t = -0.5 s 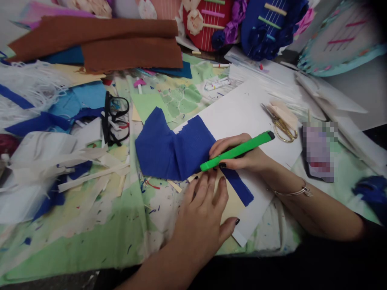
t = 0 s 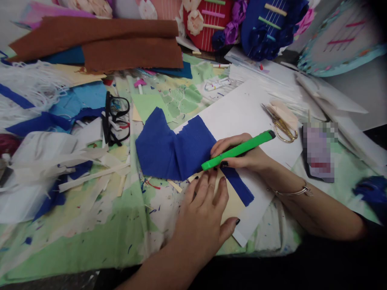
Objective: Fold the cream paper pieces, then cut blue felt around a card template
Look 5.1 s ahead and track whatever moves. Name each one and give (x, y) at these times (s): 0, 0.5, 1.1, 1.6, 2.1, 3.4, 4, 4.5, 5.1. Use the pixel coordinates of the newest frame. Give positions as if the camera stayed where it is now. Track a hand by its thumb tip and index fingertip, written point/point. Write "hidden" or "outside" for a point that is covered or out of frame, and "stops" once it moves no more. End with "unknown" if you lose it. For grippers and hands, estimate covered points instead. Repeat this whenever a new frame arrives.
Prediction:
green craft knife: (238, 150) (238, 152) (241, 149) (243, 148) (244, 147) (254, 141) (254, 142) (259, 139) (259, 139)
right hand: (221, 165)/(214, 158) (223, 167)/(214, 159) (224, 164)/(217, 158) (226, 163)/(219, 156) (228, 163)/(220, 156) (237, 157)/(227, 150) (239, 157)/(230, 150) (242, 155)/(233, 147) (245, 153)/(235, 146)

